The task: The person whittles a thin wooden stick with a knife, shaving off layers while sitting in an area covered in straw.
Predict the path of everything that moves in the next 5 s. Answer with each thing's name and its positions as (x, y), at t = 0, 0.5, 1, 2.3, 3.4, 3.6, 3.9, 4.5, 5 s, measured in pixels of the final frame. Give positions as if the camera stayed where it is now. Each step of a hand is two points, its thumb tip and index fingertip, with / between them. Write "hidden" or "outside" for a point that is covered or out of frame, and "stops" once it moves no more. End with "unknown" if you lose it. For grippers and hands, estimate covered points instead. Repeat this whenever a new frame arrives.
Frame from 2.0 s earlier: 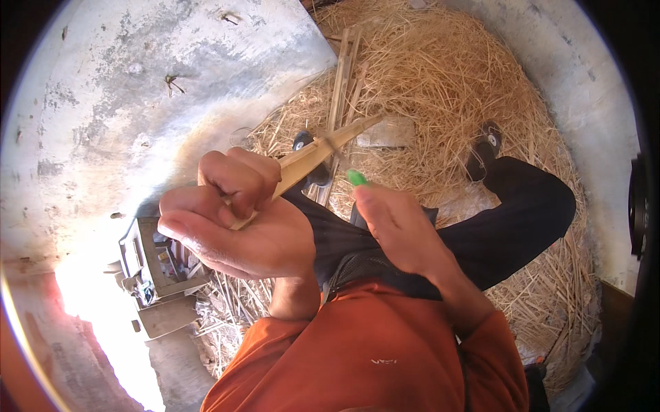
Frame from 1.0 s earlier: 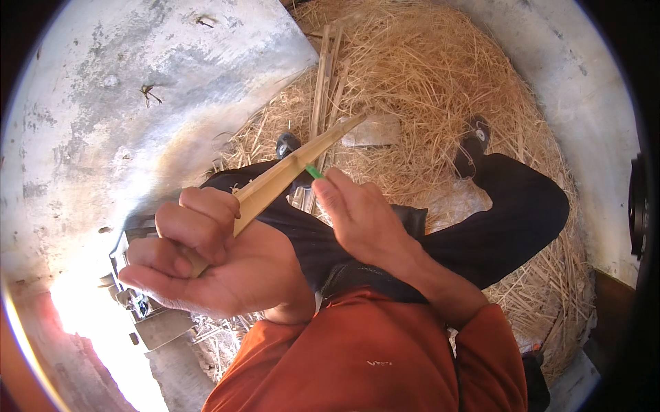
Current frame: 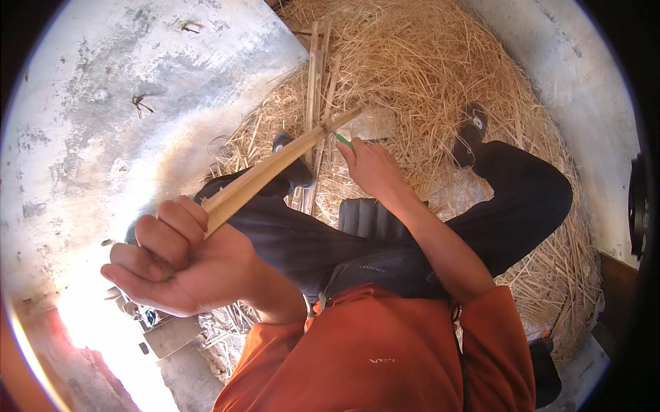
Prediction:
long pale bamboo stick: (276, 163) (275, 168) (279, 168) (281, 166) (285, 170) (281, 168) (288, 172) (303, 172) (294, 168)
green-handled utility knife: (343, 140) (350, 151) (340, 134) (341, 143) (345, 148) (333, 135) (301, 201) (331, 195) (360, 143)
left hand: (105, 270)/(159, 272) (102, 264)/(157, 272) (107, 242)/(159, 269) (119, 282)/(171, 288) (126, 283)/(175, 292) (122, 292)/(177, 290) (135, 341)/(203, 305) (156, 345)/(217, 312) (117, 299)/(203, 299)
right hand: (341, 148)/(356, 155) (347, 136)/(348, 161) (341, 132)/(351, 143) (341, 147)/(356, 155) (350, 146)/(347, 168) (340, 141)/(341, 158) (311, 209)/(325, 211) (341, 201)/(351, 205) (366, 150)/(369, 165)

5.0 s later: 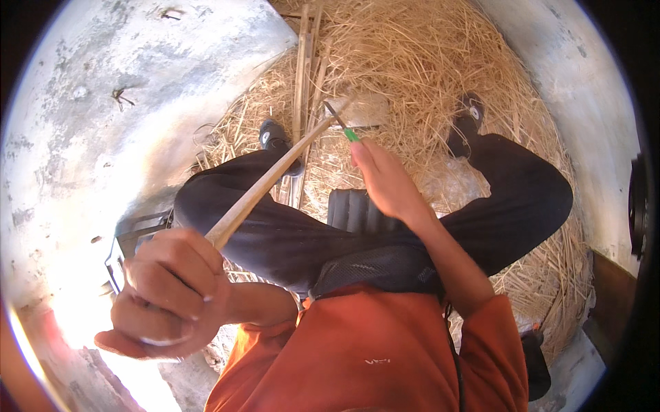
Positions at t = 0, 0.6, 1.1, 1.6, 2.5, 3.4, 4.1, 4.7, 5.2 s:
long pale bamboo stick: (272, 176) (278, 189) (275, 186) (281, 186) (263, 215) (254, 201) (251, 225) (263, 200) (258, 196)
green-handled utility knife: (351, 135) (326, 185) (316, 192) (339, 166) (322, 207) (344, 146) (307, 224) (314, 194) (344, 157)
left hand: (98, 336)/(181, 329) (125, 338)/(197, 327) (120, 330)/(185, 321) (128, 345)/(193, 329) (156, 366)/(216, 339) (124, 331)/(184, 325) (141, 351)/(198, 338) (133, 342)/(192, 327) (129, 335)/(187, 323)
right hand: (357, 144)/(360, 158) (323, 204)/(334, 200) (323, 209)/(333, 209) (334, 180)/(347, 182) (318, 222)/(333, 218) (345, 157)/(356, 162) (305, 236)/(321, 233) (324, 190)/(339, 193) (346, 162)/(356, 166)

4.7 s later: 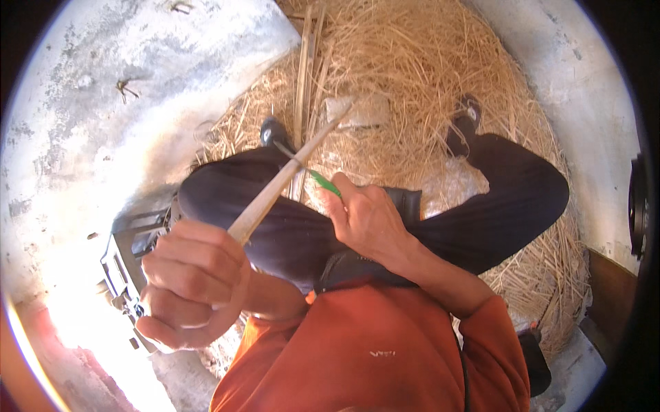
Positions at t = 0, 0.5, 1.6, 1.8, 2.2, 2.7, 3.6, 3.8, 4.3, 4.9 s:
long pale bamboo stick: (286, 175) (279, 172) (253, 197) (251, 207) (263, 185) (277, 191) (270, 187) (259, 192) (259, 197) (258, 177)
green-handled utility knife: (323, 182) (350, 150) (298, 212) (322, 179) (327, 154) (334, 148) (376, 138) (360, 117) (292, 219) (360, 179)
left hand: (138, 323)/(204, 309) (133, 316)/(197, 306) (133, 311)/(198, 303) (133, 316)/(201, 305) (123, 307)/(191, 296) (123, 306)/(197, 300) (116, 296)/(186, 292) (125, 299)/(190, 295) (124, 305)/(202, 297) (115, 309)/(177, 280)
right hand: (334, 178)/(347, 182) (352, 154)/(361, 159) (303, 218)/(323, 212) (321, 200)/(338, 199) (329, 163)/(343, 168) (333, 157)/(348, 159) (377, 127)/(373, 147) (368, 132)/(360, 152) (298, 239)/(318, 231) (362, 197)/(370, 199)

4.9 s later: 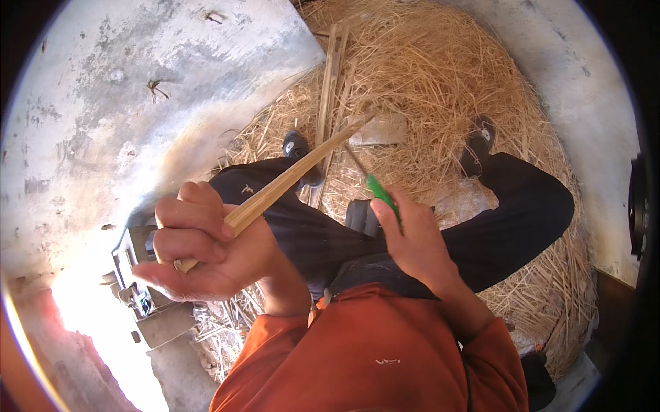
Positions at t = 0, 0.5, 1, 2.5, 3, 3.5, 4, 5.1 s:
long pale bamboo stick: (294, 173) (308, 174) (303, 166) (356, 149) (343, 141) (335, 145) (332, 147) (318, 150)
green-handled utility knife: (377, 190) (322, 214) (363, 166) (410, 158) (407, 142) (403, 127) (389, 118) (342, 184)
left hand: (144, 276)/(209, 258) (174, 265)/(224, 265) (152, 269)/(217, 256) (253, 215)/(296, 227) (220, 212)/(276, 220) (211, 212)/(268, 220) (213, 210)/(267, 224) (224, 185)/(251, 198)
right hand: (379, 205)/(386, 209) (328, 225)/(342, 223) (357, 178)/(366, 190) (400, 147)/(407, 157) (401, 142)/(405, 145) (406, 134)/(404, 139) (397, 136)/(395, 142) (344, 190)/(356, 194)

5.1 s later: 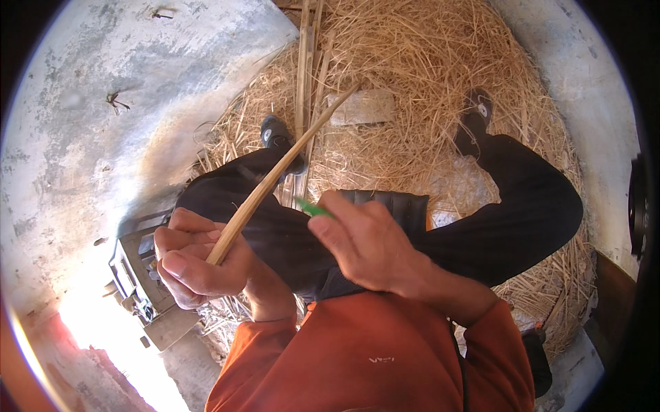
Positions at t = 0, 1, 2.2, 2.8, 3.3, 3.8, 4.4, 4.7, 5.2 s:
long pale bamboo stick: (274, 175) (253, 173) (235, 168) (258, 168) (266, 215) (290, 212) (291, 196) (266, 179) (247, 163)
green-handled utility knife: (311, 208) (279, 217) (285, 197) (288, 204) (314, 199) (358, 210) (388, 159) (328, 138) (310, 142)
left hand: (169, 247)/(205, 246) (191, 267)/(197, 236) (150, 269)/(180, 217) (190, 263)/(206, 249) (215, 272)/(230, 248) (233, 261)/(252, 234) (226, 257)/(249, 223) (200, 246)/(230, 218) (155, 229)/(177, 234)
right hand: (313, 220)/(330, 216) (285, 236)/(313, 229) (287, 217)/(315, 216) (292, 219)/(312, 212) (316, 214)/(334, 208) (357, 227)/(368, 223) (359, 162)/(370, 160) (337, 160)/(348, 166) (317, 155)/(330, 154)

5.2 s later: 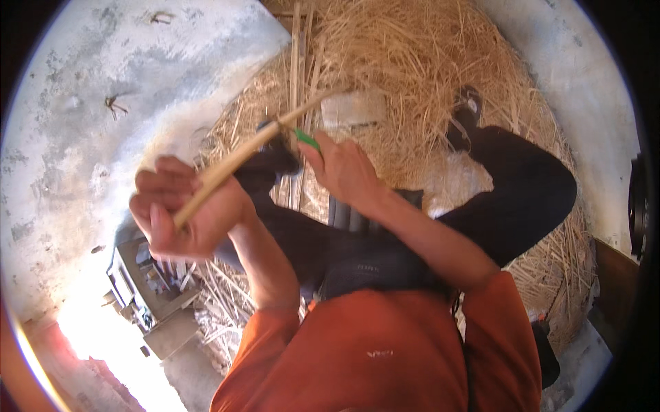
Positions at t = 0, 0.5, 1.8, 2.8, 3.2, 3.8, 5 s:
long pale bamboo stick: (247, 148) (243, 147) (251, 154) (244, 155) (244, 153) (258, 147) (230, 168)
green-handled utility knife: (305, 138) (339, 113) (321, 132) (334, 145) (314, 143) (322, 121) (273, 177)
left hand: (157, 211)/(178, 219) (146, 212)/(173, 213) (134, 250)/(191, 222) (144, 217)/(188, 223) (143, 219)/(188, 219) (145, 223)/(182, 232) (159, 222)/(189, 220)
right hand: (312, 150)/(325, 150) (338, 126)/(343, 132) (317, 139)/(331, 148) (327, 153)/(343, 158) (321, 154)/(335, 162) (328, 127)/(338, 140) (273, 195)/(303, 198)

